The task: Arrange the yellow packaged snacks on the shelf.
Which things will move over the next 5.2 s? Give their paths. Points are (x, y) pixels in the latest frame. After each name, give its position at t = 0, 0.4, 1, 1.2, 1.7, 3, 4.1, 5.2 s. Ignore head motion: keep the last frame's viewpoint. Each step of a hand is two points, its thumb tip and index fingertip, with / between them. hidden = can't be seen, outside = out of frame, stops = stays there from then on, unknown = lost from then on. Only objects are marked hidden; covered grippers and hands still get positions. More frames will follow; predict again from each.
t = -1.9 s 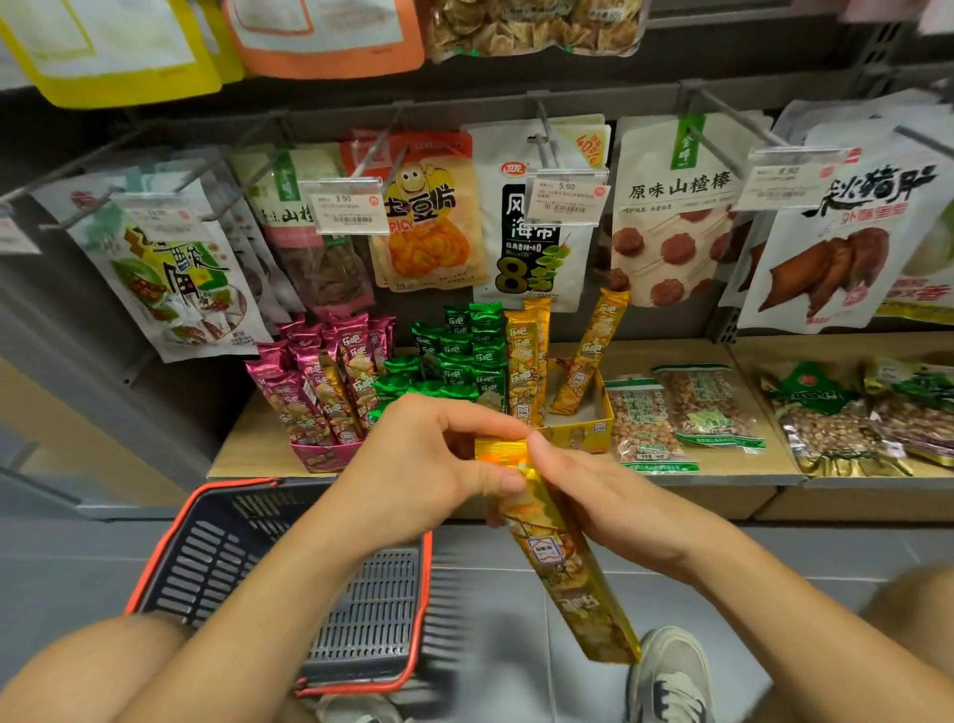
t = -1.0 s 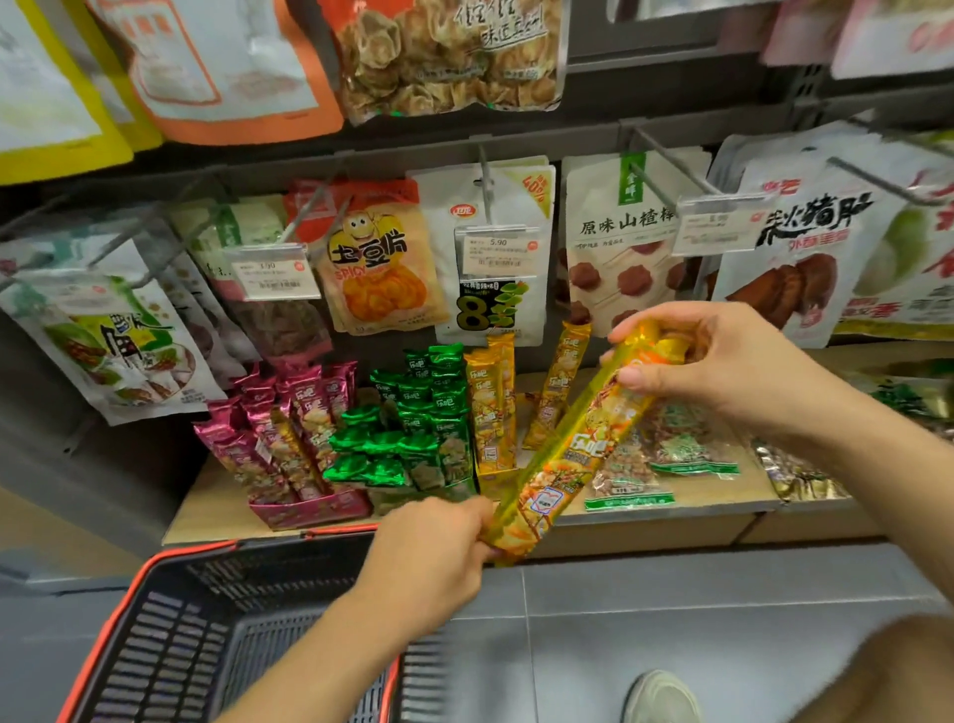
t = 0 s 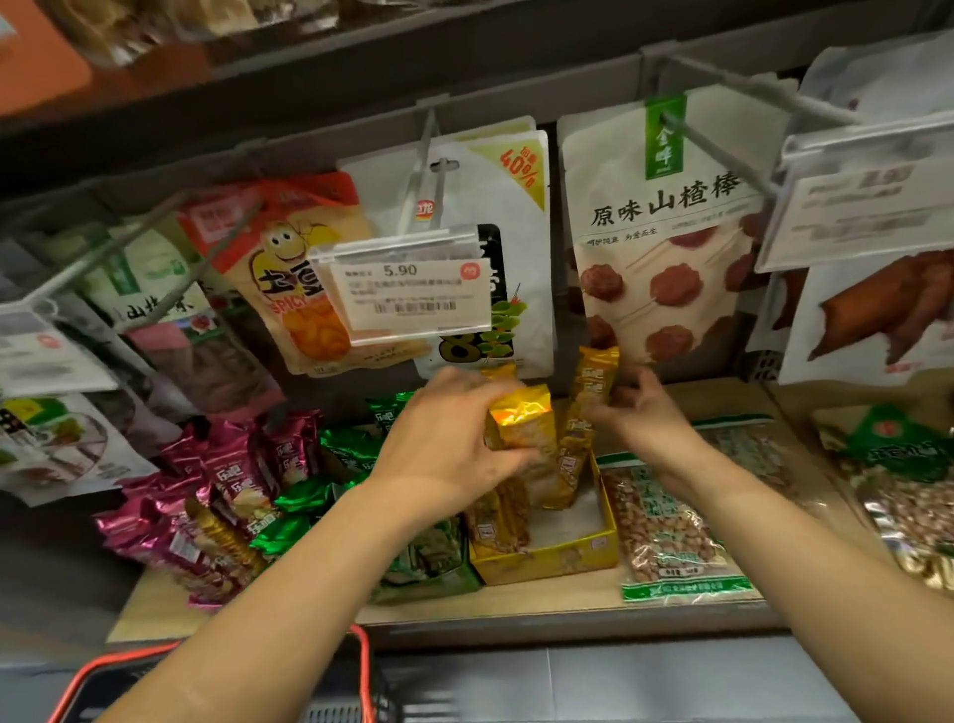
long yellow snack pack: (526, 443) (530, 413) (540, 433) (543, 440) stops
long yellow snack pack: (583, 420) (584, 432) (581, 477) (573, 488) (612, 468) (554, 485) stops
long yellow snack pack: (489, 504) (489, 504) (489, 504) (489, 504) (490, 487) hidden outside outside
left hand: (542, 450)/(529, 393) (545, 398)/(534, 342) (522, 418)/(519, 356) (507, 462)/(525, 377) (497, 471)/(550, 372) (51, 578)/(54, 651) (69, 635)/(145, 548) (144, 652)/(209, 609)
right hand: (576, 403)/(602, 365) (584, 422)/(587, 391) (573, 465)/(579, 421) (568, 506)/(575, 459) (587, 489)/(600, 452) outside outside outside

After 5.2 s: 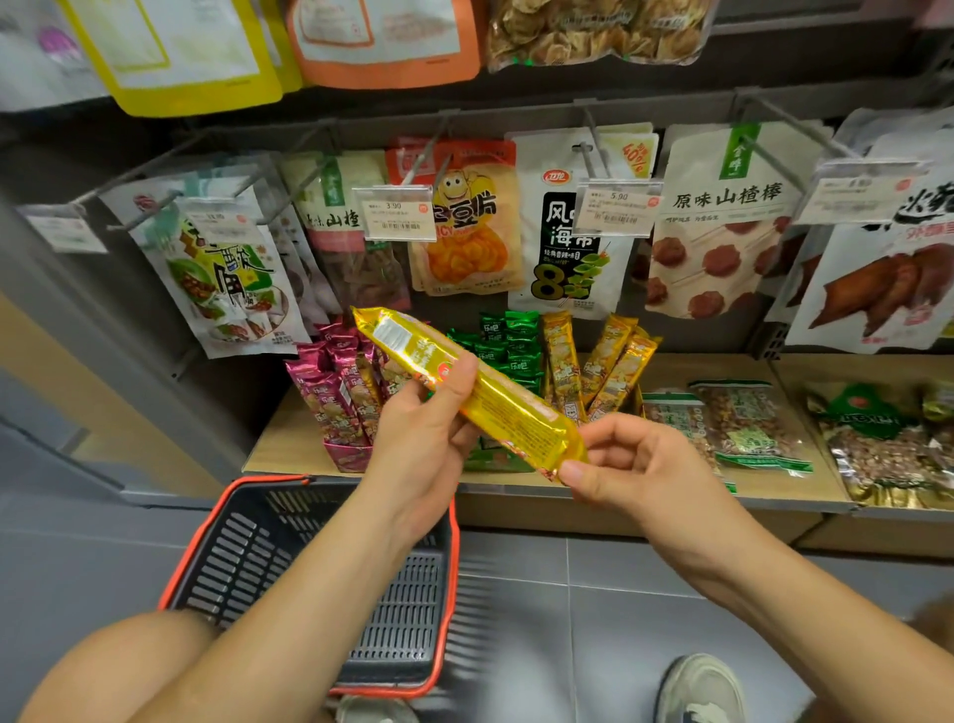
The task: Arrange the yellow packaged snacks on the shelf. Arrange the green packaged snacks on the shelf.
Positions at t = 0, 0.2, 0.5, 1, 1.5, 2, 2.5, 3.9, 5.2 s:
long yellow snack pack: (471, 391) (504, 397) (516, 385) (538, 468) (544, 446) (612, 434) (699, 411) (638, 343) (602, 333)
left hand: (470, 361)/(472, 366) (516, 390)/(527, 391) (566, 435)/(580, 447) (506, 416)/(486, 474) (441, 400)/(466, 415) (485, 398)/(497, 431) (599, 443)/(597, 421) (594, 333)/(606, 307) (455, 412)/(486, 384)
right hand: (552, 479)/(560, 455) (554, 474)/(580, 466) (564, 467)/(590, 473) (577, 495)/(584, 485) (594, 476)/(580, 450) (665, 464)/(632, 403) (701, 398)/(688, 363) (623, 431)/(633, 418) (520, 396)/(515, 391)

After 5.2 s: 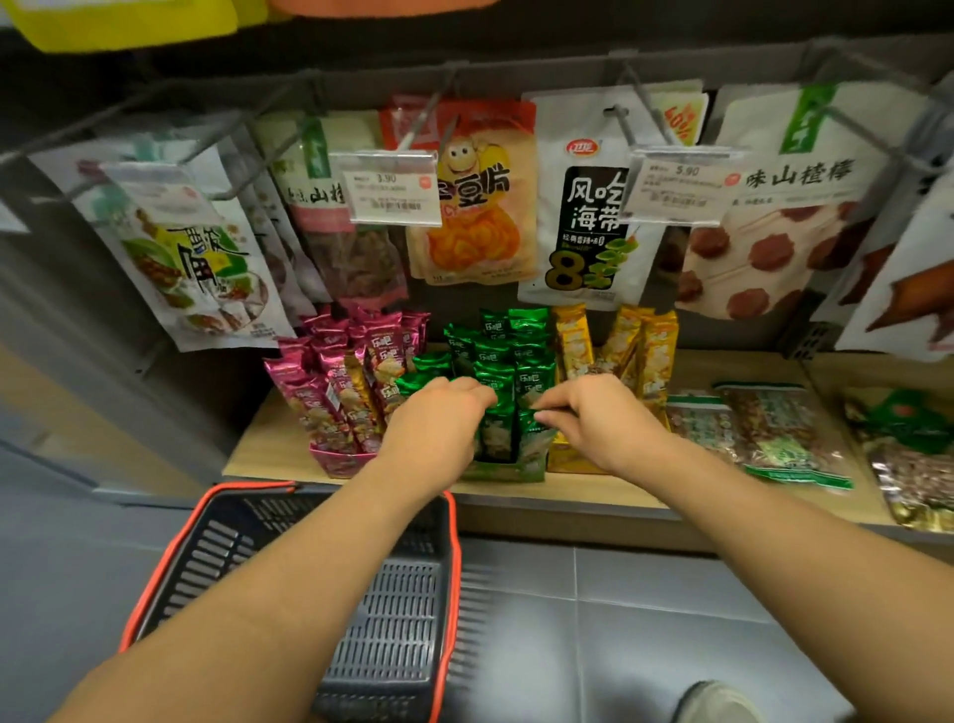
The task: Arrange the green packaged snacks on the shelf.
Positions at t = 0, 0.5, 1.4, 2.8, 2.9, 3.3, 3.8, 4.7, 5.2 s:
long green snack pack: (534, 440) (555, 418) (574, 486) (526, 432) (525, 433) (530, 421) (547, 424) (562, 527) (651, 562)
left hand: (459, 423)/(494, 390) (490, 422)/(502, 396) (447, 325)/(479, 357) (427, 379)/(428, 368) (421, 378)/(423, 368) (396, 406)/(398, 405) (485, 428)/(493, 384) (534, 444)/(548, 420) (522, 437)/(529, 433)
right hand: (535, 408)/(528, 400) (646, 306)/(616, 320) (544, 437)/(520, 487) (526, 492)/(566, 449) (523, 505)/(560, 458) (580, 459)/(588, 417) (581, 442)/(580, 396) (522, 485)/(522, 427) (528, 494)/(540, 442)

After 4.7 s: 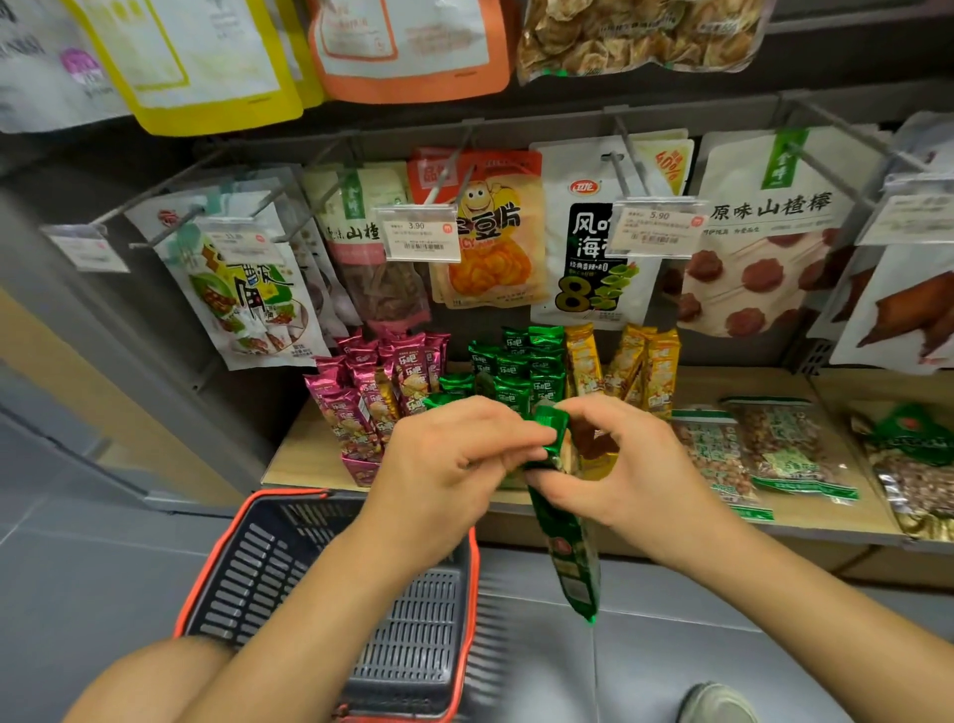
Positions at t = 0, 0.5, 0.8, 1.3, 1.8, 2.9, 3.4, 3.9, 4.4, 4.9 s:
long green snack pack: (563, 514) (639, 542) (610, 515) (568, 472) (603, 406) (567, 413) (538, 440) (544, 456) stops
long green snack pack: hidden hidden hidden hidden hidden (543, 392) (543, 392) (547, 394) (576, 370) (645, 456)
left hand: (537, 439)/(548, 420) (527, 434)/(533, 429) (479, 412)/(499, 379) (448, 379)/(464, 376) (485, 406)/(482, 426) (507, 422)/(527, 415) (540, 418)/(535, 394) (532, 426)/(542, 404) (539, 434)/(540, 402) (615, 309)/(604, 398)
right hand: (528, 475)/(528, 427) (532, 482)/(543, 439) (529, 532)/(527, 432) (593, 492)/(554, 439) (701, 374)/(686, 366) (592, 399)/(586, 359) (568, 421)/(544, 399) (537, 391)/(544, 364) (590, 356)/(586, 337) (640, 401)/(650, 353)

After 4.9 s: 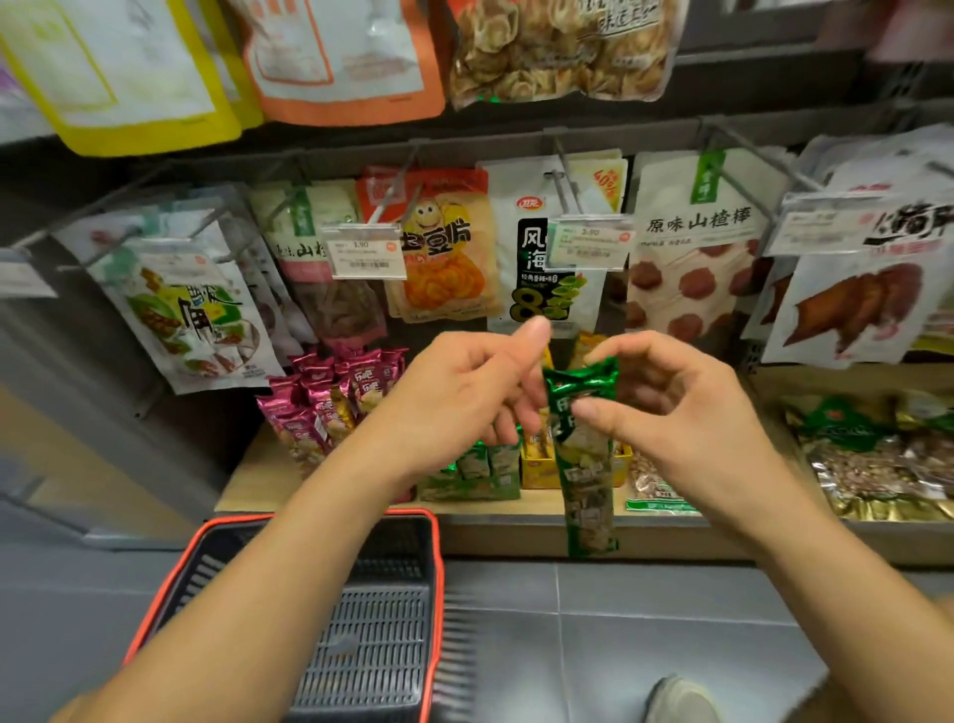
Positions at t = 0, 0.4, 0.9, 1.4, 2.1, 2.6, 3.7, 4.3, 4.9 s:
long green snack pack: (586, 459) (564, 443) (595, 515) (599, 475) (540, 471) (526, 416) (485, 446) (517, 438) (556, 397)
left hand: (548, 321)/(544, 406) (526, 407)/(507, 459) (478, 392)/(465, 432) (518, 414)/(493, 473) (433, 369)/(439, 410) (407, 456)/(440, 412) (434, 402)/(433, 377) (415, 400)/(422, 394) (469, 410)/(444, 408)
right hand: (576, 407)/(585, 361) (537, 462)/(545, 408) (525, 438)/(494, 432) (516, 488)/(515, 419) (521, 520)/(516, 439) (606, 408)/(601, 374) (527, 493)/(518, 478) (573, 457)/(562, 423) (672, 354)/(666, 339)

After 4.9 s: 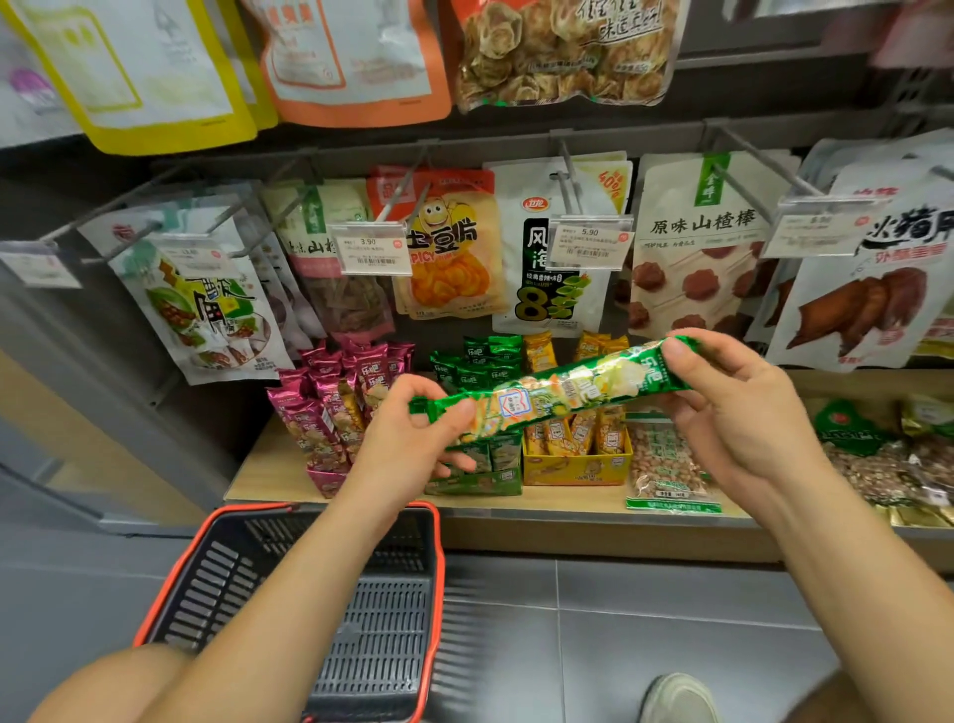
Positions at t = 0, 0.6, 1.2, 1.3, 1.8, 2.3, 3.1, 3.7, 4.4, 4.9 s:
long green snack pack: (555, 392) (616, 371) (512, 387) (510, 391) (502, 384) hidden hidden hidden hidden hidden
long green snack pack: hidden (503, 354) (503, 354) (503, 354) (503, 354) (503, 364) (577, 465) (575, 465) (570, 425) (605, 471)
left hand: (470, 403)/(446, 402) (518, 450)/(518, 380) (500, 444)/(504, 406) (500, 441)/(495, 404) (503, 432)/(500, 390) (503, 424)/(495, 393) (571, 387)/(557, 395) (522, 346)/(513, 357) (524, 382)/(531, 377) (520, 364)/(532, 354)
right hand: (667, 352)/(662, 338) (640, 359)/(643, 318) (510, 379)/(507, 356) (505, 384)/(503, 371) (525, 364)/(517, 359) (521, 353)/(517, 346) (573, 412)/(595, 354) (538, 435)/(532, 397) (533, 453)/(548, 394) (541, 455)/(547, 398)

